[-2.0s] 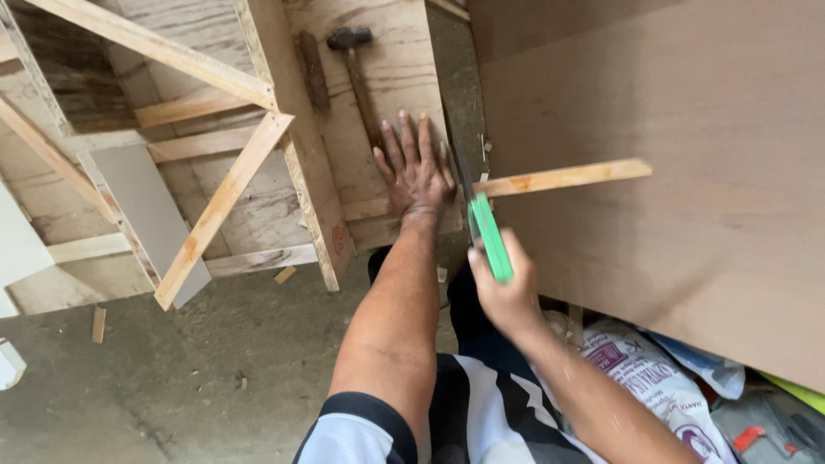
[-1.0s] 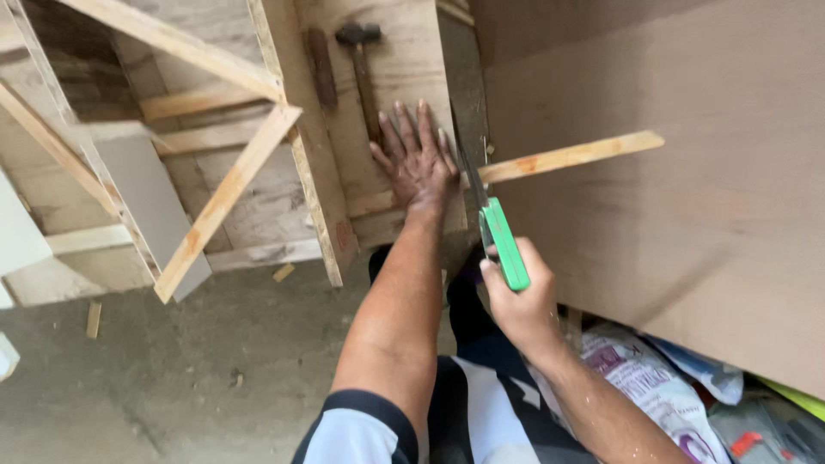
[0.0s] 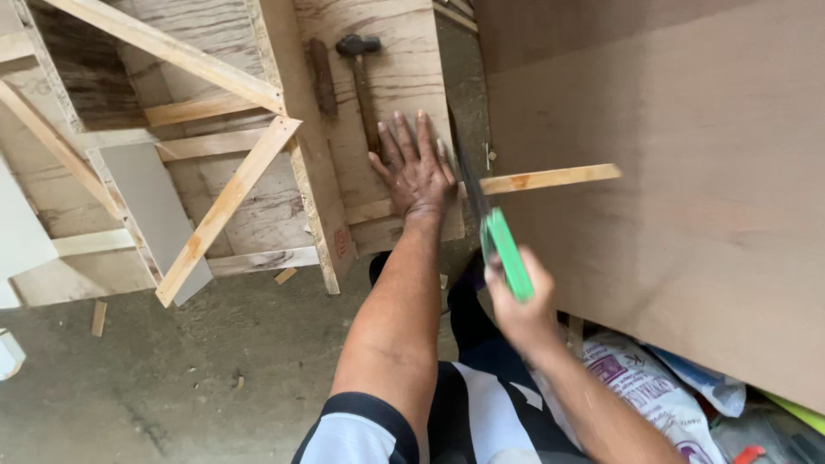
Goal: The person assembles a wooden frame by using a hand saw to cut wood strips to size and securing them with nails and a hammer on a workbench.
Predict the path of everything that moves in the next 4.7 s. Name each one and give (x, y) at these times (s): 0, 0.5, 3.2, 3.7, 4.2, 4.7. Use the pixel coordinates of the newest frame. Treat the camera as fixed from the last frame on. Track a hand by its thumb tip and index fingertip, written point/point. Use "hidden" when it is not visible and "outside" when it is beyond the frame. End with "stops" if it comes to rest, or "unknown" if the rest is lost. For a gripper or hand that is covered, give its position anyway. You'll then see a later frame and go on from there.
hand saw with green handle: (486, 213) (502, 131) hidden outside stops
pale wood strip: (412, 201) (403, 208) hidden (414, 139) (400, 186) (413, 180)
orange-tinted wood strip with angled end: (549, 178) (549, 178) (495, 110) (539, 63) (496, 186) (315, 205)
left hand: (434, 143)/(415, 109) (438, 152)/(418, 117) (421, 122)/(413, 108) (429, 104)/(425, 100) (446, 190)/(429, 164) (448, 184)/(429, 163)
right hand: (488, 268)/(492, 258) (492, 209)/(504, 193) (486, 141)/(493, 134) (481, 123)/(489, 121) (468, 166)/(479, 168) (462, 120)/(469, 108)

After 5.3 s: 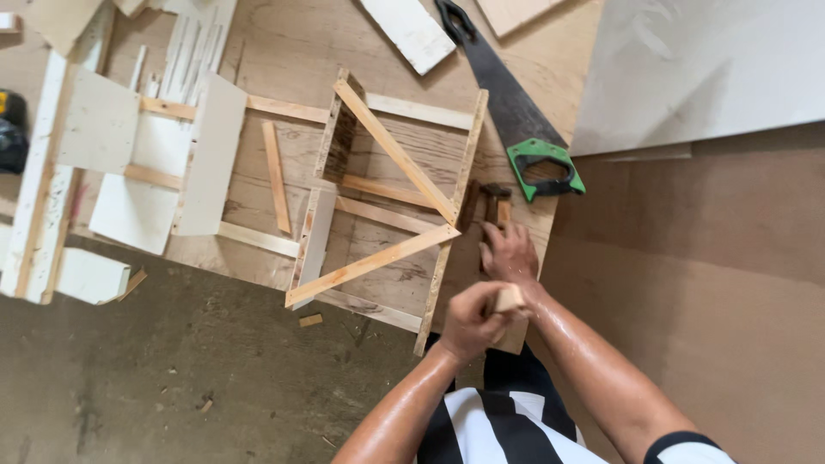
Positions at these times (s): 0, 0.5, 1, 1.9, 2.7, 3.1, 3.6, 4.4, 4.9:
pale wood strip: (500, 302) (393, 317) (300, 330) (236, 381) (216, 379) (212, 384) (224, 385) (281, 351) (309, 308)
orange-tinted wood strip with angled end: (507, 251) (387, 257) stops
dark brown sanding stick: (470, 206) (481, 203) (346, 231) (256, 285) (256, 272) (285, 270) (284, 267) (336, 234) (485, 195)
left hand: (513, 310)/(505, 287) (381, 282)/(398, 275) (298, 293)/(307, 279) (215, 344)/(237, 322) (216, 351)/(235, 326) (241, 340)/(228, 323) (224, 348)/(246, 326) (249, 314)/(283, 318) (244, 258)/(272, 265)
right hand: (484, 249)/(488, 225) (480, 214)/(487, 190) (328, 251)/(313, 233) (221, 317)/(207, 308) (219, 299)/(202, 288) (243, 309)/(254, 304) (255, 302)/(269, 303) (309, 245)/(309, 248) (464, 201)/(477, 196)

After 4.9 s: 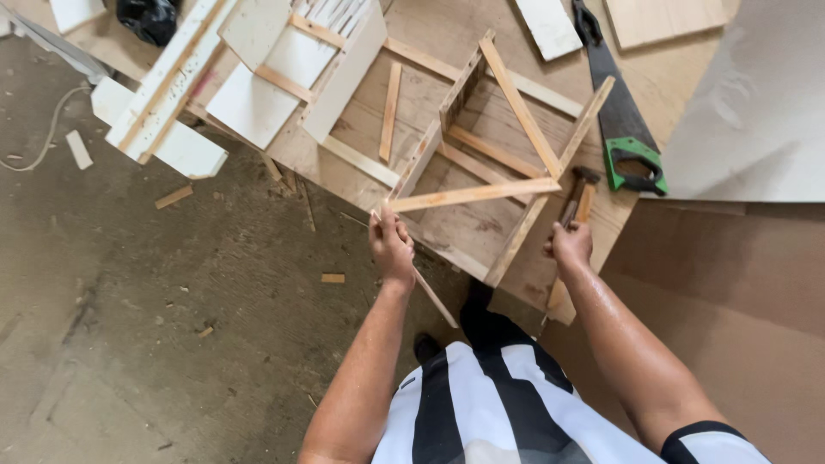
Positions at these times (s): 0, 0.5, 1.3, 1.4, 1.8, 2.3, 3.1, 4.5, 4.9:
pale wood strip: (416, 273) (411, 226) (356, 145) (356, 144) (353, 149) (353, 149) (350, 153) stops
left hand: (380, 209)/(394, 224) (336, 192)/(361, 185) (307, 114)/(319, 118) (309, 114)/(321, 118) (313, 124)/(324, 130) (307, 123)/(319, 128) (308, 128)/(319, 133) (304, 129)/(318, 137) (310, 130)/(324, 146)
right hand: (555, 221)/(565, 220) (516, 207)/(525, 197) (408, 177)/(414, 161) (403, 174)/(411, 160) (394, 177)/(405, 160) (403, 177)/(411, 169) (401, 182)/(406, 170) (400, 191)/(415, 175) (400, 192)/(406, 173)

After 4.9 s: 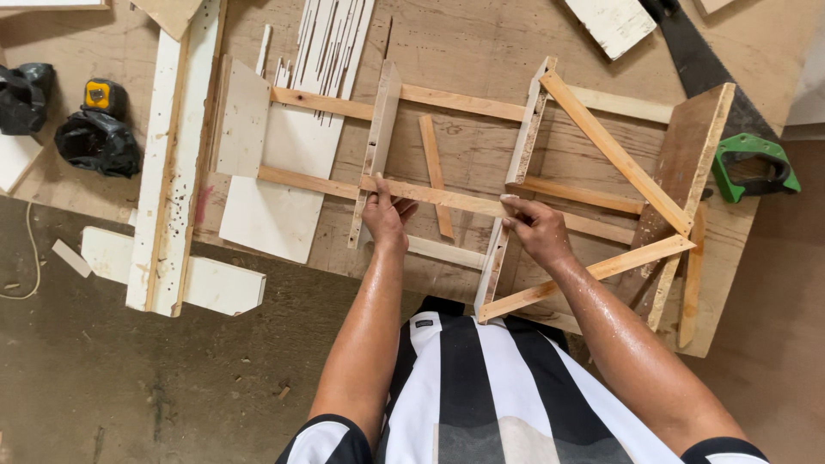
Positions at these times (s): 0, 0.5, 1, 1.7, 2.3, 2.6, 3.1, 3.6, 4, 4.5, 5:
pale wood strip: (434, 196) (435, 201) (438, 203) (446, 200) (475, 200) (507, 205) (524, 218) (530, 220) (483, 208) (365, 181) (365, 181)
left hand: (381, 177)/(397, 185) (381, 182)/(351, 183) (380, 183)/(357, 185) (387, 183)/(358, 182) (394, 184)/(366, 184) (404, 178)/(374, 178) (403, 181)/(379, 182) (399, 184)/(378, 183) (374, 172)/(354, 171) (281, 207)/(281, 204) (206, 202)/(207, 198)
right hand: (504, 222)/(506, 197) (503, 223)/(502, 201) (505, 225)/(509, 207) (509, 224)/(513, 209) (546, 221)/(555, 209) (626, 228)/(631, 227) (604, 279)/(604, 280) (603, 281)/(609, 276) (607, 266)/(614, 261) (417, 196)/(422, 188) (232, 184)/(230, 175)

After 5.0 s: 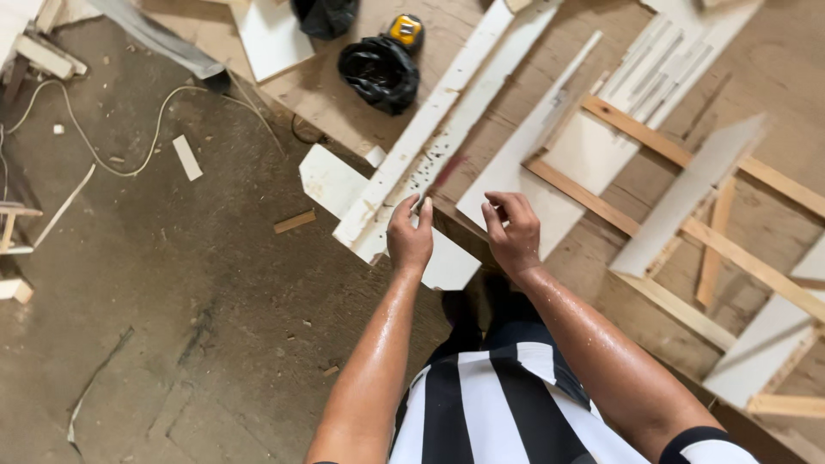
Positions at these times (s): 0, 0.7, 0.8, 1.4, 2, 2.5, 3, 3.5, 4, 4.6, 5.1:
pale wood strip: (754, 267) (754, 267) (754, 267) (754, 267) (754, 267) (754, 267) (754, 267) (754, 267) (754, 267) (754, 267) (726, 322)
small bunch of nails: hidden hidden hidden hidden (402, 130) (406, 133) (434, 131) (630, 216) (736, 354) (696, 348) (699, 359)
left hand: (429, 203)/(417, 197) (428, 189)/(403, 161) (427, 187)/(404, 159) (425, 187)/(405, 168) (422, 183)/(400, 160) (420, 181)/(397, 158) (444, 172)/(414, 145) (616, 260)/(600, 216) (701, 361)/(700, 322) (684, 341)/(676, 316) (667, 270)/(646, 265)
right hand: (487, 205)/(489, 196) (406, 138)/(402, 136) (408, 132)/(404, 132) (399, 133)/(403, 128) (402, 128)/(406, 128) (403, 130)/(409, 130) (434, 131)/(437, 139) (627, 217)/(623, 224) (737, 352)/(732, 355) (694, 347)/(690, 348) (697, 356)/(692, 356)

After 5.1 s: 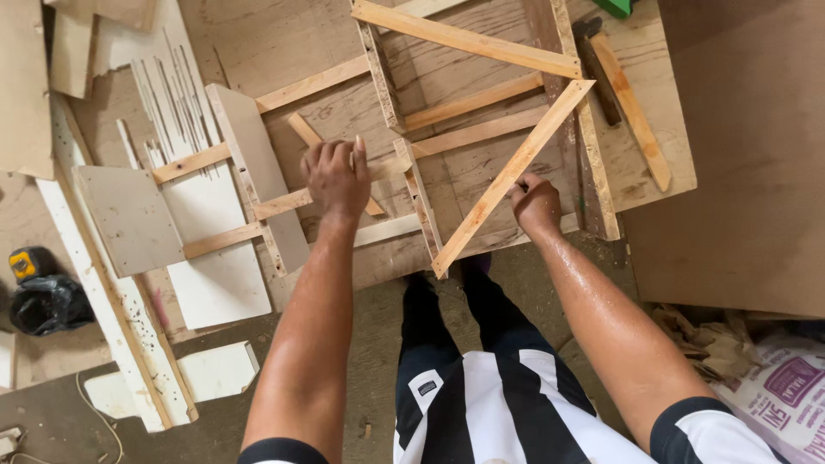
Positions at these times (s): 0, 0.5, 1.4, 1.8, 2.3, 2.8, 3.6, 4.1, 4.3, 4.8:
pale wood strip: (331, 189) (332, 186) (341, 199) (361, 191) (365, 183) (367, 186) (364, 177) (354, 173) (350, 175) (306, 175)
small bunch of nails: (518, 187) (526, 189) (426, 180) (461, 170) (457, 181) (456, 183) (458, 182) (453, 177) (450, 178) (407, 167)
left hand: (359, 143)/(354, 149) (369, 140)/(366, 165) (420, 170)/(402, 192) (415, 179)/(403, 192) (419, 171)/(402, 186) (420, 171)/(404, 191) (426, 169)/(411, 185) (419, 167)/(403, 185) (416, 168)/(401, 187) (370, 159)/(359, 179)
right hand: (511, 186)/(513, 188) (522, 189)/(522, 187) (430, 177)/(429, 173) (461, 167)/(464, 166) (461, 182)/(460, 183) (460, 185)/(460, 185) (461, 186)/(464, 190) (456, 178)/(459, 182) (452, 178)/(456, 181) (408, 164)/(413, 166)

